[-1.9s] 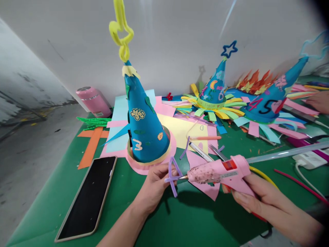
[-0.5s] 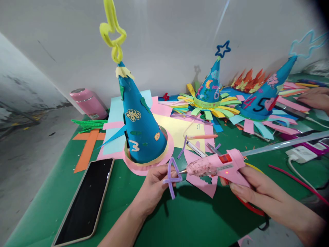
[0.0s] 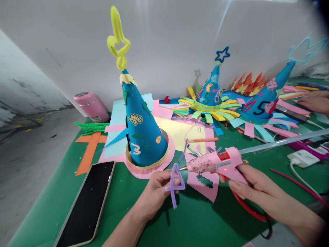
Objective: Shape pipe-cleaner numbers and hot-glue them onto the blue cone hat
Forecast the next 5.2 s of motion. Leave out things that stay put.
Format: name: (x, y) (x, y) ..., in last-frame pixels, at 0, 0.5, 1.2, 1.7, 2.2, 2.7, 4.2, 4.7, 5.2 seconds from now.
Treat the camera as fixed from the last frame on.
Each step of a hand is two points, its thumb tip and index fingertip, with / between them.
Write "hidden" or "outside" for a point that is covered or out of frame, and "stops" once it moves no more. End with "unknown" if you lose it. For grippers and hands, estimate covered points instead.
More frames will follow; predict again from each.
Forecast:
pink hot glue gun: (217, 163) (216, 158) (219, 167) (216, 158) (212, 162) (213, 168) (215, 172) (216, 174) (215, 183)
left hand: (183, 182)/(179, 194) (184, 184)/(180, 195) (182, 182)/(178, 194) (183, 187)/(180, 196) (183, 185)/(181, 195) (184, 188)/(182, 193) stops
right hand: (230, 182)/(219, 171) (228, 180)/(219, 170) (234, 188)/(221, 175) (230, 180)/(219, 171) (225, 183)/(218, 177) (228, 190)/(218, 182) (230, 195)/(219, 185) (232, 201)/(219, 192) (232, 207)/(219, 198)

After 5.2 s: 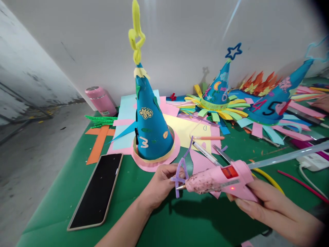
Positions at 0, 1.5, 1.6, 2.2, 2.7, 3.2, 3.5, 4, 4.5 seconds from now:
pink hot glue gun: (222, 178) (224, 177) (224, 175) (224, 181) (224, 171) (222, 165) (223, 161) (222, 163) (240, 147)
left hand: (190, 180)/(182, 186) (189, 181)/(185, 185) (190, 181)/(185, 187) (188, 180)/(184, 186) (190, 181)/(189, 187) stops
right hand: (239, 200)/(225, 192) (240, 199)/(227, 191) (239, 198)/(224, 189) (242, 210)/(228, 197) (237, 194)/(226, 189) (234, 187)/(224, 179) (236, 183)/(227, 178) (233, 183)/(226, 181) (251, 167)/(244, 158)

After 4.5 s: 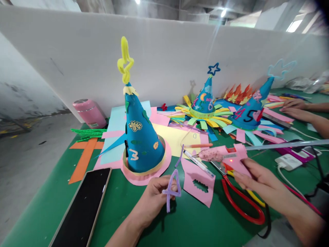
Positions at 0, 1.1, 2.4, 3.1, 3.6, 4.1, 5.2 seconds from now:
pink hot glue gun: (225, 154) (227, 142) (230, 146) stops
purple pipe-cleaner number 4: (172, 190) (176, 185) (148, 164) (142, 170) (145, 167) (143, 166) (142, 167)
blue cone hat with yellow topper and pink brim: (141, 138) (141, 138) (143, 139) (141, 146) (140, 145) (138, 146) (137, 146)
left hand: (181, 191)/(179, 199) (172, 182)/(174, 191) (143, 166)/(139, 171) (138, 172)/(134, 178) (140, 168)/(138, 175) (138, 168)/(135, 175) (133, 175)/(133, 176)
right hand: (236, 174)/(230, 165) (232, 150)/(234, 145) (159, 171)/(158, 133) (157, 181)/(161, 146) (155, 183)/(159, 147) (148, 175)/(156, 138) (148, 171)/(154, 137)

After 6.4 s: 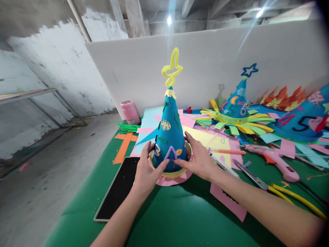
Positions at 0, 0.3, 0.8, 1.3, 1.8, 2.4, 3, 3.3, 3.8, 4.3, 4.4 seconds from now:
left hand: (166, 160)/(151, 142) (166, 158)/(152, 141) (166, 158)/(153, 142) (166, 160)/(153, 141) (173, 158)/(149, 141) (173, 157)/(150, 139) (173, 159)/(151, 139) (164, 159)/(153, 141) (163, 157)/(152, 141) (162, 159)/(152, 141) (163, 160)/(153, 142)
right hand: (176, 161)/(186, 131) (176, 160)/(186, 130) (170, 148)/(179, 124) (171, 147)/(177, 125) (170, 150)/(177, 124) (179, 159)/(178, 127) (180, 157)/(178, 128) (179, 157)/(178, 128) (180, 158)/(177, 129) (176, 151)/(177, 126) (174, 149)/(177, 124)

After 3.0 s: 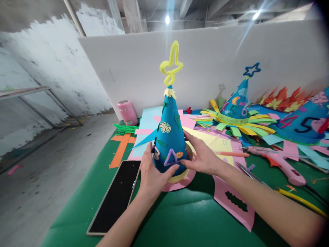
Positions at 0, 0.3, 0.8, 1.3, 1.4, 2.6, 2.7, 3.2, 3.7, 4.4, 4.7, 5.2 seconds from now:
purple pipe-cleaner number 4: (172, 158) (173, 159) (172, 159) (175, 160) (177, 160) (181, 160) (180, 159) (181, 158) (181, 158) (178, 159) (174, 161) (173, 162)
blue cone hat with yellow topper and pink brim: (170, 137) (170, 138) (170, 137) (171, 138) (172, 138) (177, 138) (176, 138) (176, 137) (176, 137) (176, 138) (175, 139) (173, 140)
left hand: (175, 163)/(151, 142) (166, 164)/(153, 144) (164, 162)/(152, 144) (163, 164)/(152, 144) (164, 165)/(153, 145) (168, 168)/(155, 147) (171, 168)/(154, 146) (171, 162)/(155, 143) (171, 162)/(156, 143) (180, 166)/(154, 143) (180, 164)/(154, 143) (177, 166)/(153, 144)
right hand: (182, 162)/(181, 130) (181, 162)/(180, 130) (182, 162)/(179, 131) (179, 156)/(179, 128) (177, 154)/(179, 126) (187, 147)/(191, 125) (188, 149)/(192, 125) (179, 153)/(184, 126) (179, 152)/(181, 128) (177, 155)/(182, 128) (175, 157)/(184, 128) (176, 159)/(183, 128)

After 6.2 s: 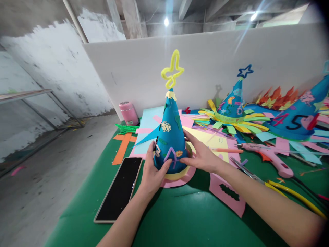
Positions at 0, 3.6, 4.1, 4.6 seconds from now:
purple pipe-cleaner number 4: (172, 157) hidden (156, 152) (156, 152)
bent purple pipe cleaner: (209, 152) (209, 152) (204, 152) (207, 135)
left hand: (168, 160)/(154, 141) (181, 155)/(157, 136) (206, 187)/(211, 176) (220, 196)/(214, 170)

